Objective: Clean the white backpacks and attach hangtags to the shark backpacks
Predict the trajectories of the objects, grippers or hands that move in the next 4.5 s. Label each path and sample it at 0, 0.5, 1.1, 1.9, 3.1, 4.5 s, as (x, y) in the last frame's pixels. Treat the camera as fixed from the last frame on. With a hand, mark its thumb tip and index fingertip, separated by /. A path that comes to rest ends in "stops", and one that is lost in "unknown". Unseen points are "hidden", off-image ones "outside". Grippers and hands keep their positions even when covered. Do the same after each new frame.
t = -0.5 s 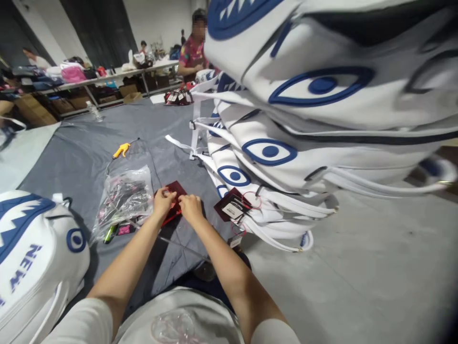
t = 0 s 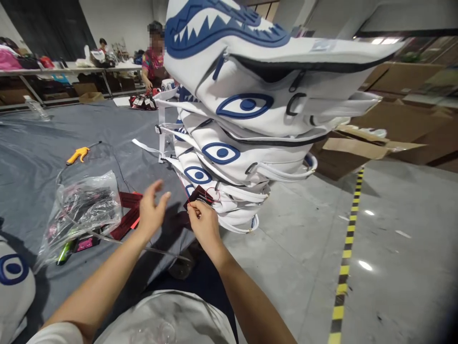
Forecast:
red and black hangtag: (185, 220) (205, 234) (206, 235) (219, 213) (225, 203) (232, 200)
left hand: (168, 194)/(160, 183) (210, 179)/(215, 177) (226, 173)/(230, 173) (233, 197)/(241, 188) (243, 184)/(244, 185) (238, 187)/(239, 187)
right hand: (190, 206)/(186, 210) (245, 178)/(249, 161) (260, 177)/(255, 166) (284, 164)/(294, 162) (250, 180)/(249, 179) (244, 183)/(249, 179)

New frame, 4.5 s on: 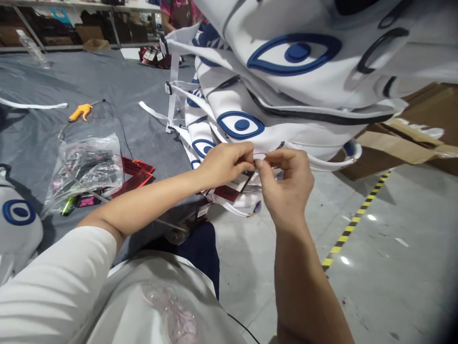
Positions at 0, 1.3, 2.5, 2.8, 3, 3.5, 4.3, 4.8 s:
red and black hangtag: (240, 181) (234, 188) (232, 183) (232, 185) (230, 183) (244, 179) stops
red and black hangtag: hidden hidden hidden hidden hidden (137, 172) (169, 185) (204, 224)
left hand: (252, 166)/(253, 167) (259, 168)/(258, 168) (254, 163)/(259, 162) (254, 164)/(261, 165) (255, 164)/(259, 164) (134, 166)/(130, 164) (148, 154)/(136, 143) (216, 136)/(216, 138)
right hand: (262, 162)/(268, 158) (263, 164)/(275, 161) (258, 160)/(271, 154) (258, 160)/(272, 154) (257, 160)/(267, 154) (166, 171)/(158, 166) (180, 169)/(175, 172) (235, 158)/(230, 152)

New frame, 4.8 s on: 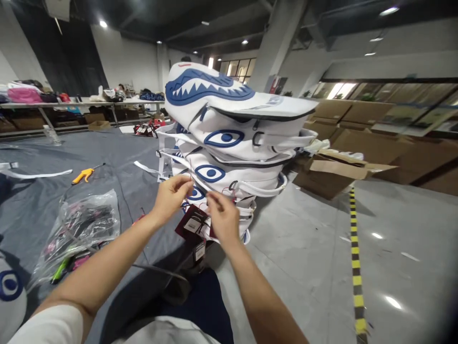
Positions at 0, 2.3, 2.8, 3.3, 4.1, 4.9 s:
red and black hangtag: (198, 253) hidden hidden hidden (260, 190) (273, 192)
left hand: (196, 184)/(197, 185) (257, 139)/(261, 141) unknown

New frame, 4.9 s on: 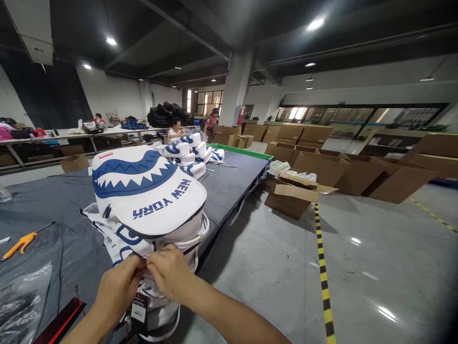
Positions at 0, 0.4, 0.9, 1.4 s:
left hand: (140, 267)/(143, 271) (141, 267)/(142, 269) (145, 268)/(146, 269) (146, 265)/(152, 266)
right hand: (150, 268)/(148, 269) (149, 267)/(147, 263) (154, 262)/(151, 261) (156, 258)/(153, 256)

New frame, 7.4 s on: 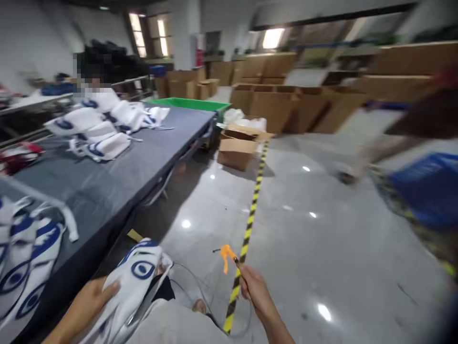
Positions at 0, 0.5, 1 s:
orange air blow gun: (228, 255) (187, 184) (132, 153)
white shark backpack: (129, 291) (100, 183) (101, 174)
left hand: (123, 269)/(122, 277) (40, 177)/(51, 184) (78, 191)/(69, 196)
right hand: (231, 252)/(229, 258) (186, 195)/(192, 199) (137, 158)/(141, 161)

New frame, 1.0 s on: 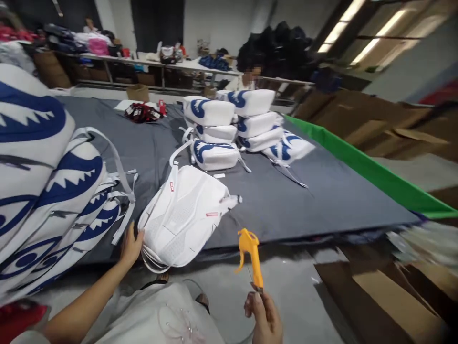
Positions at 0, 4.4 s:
white shark backpack: (182, 218) (179, 205)

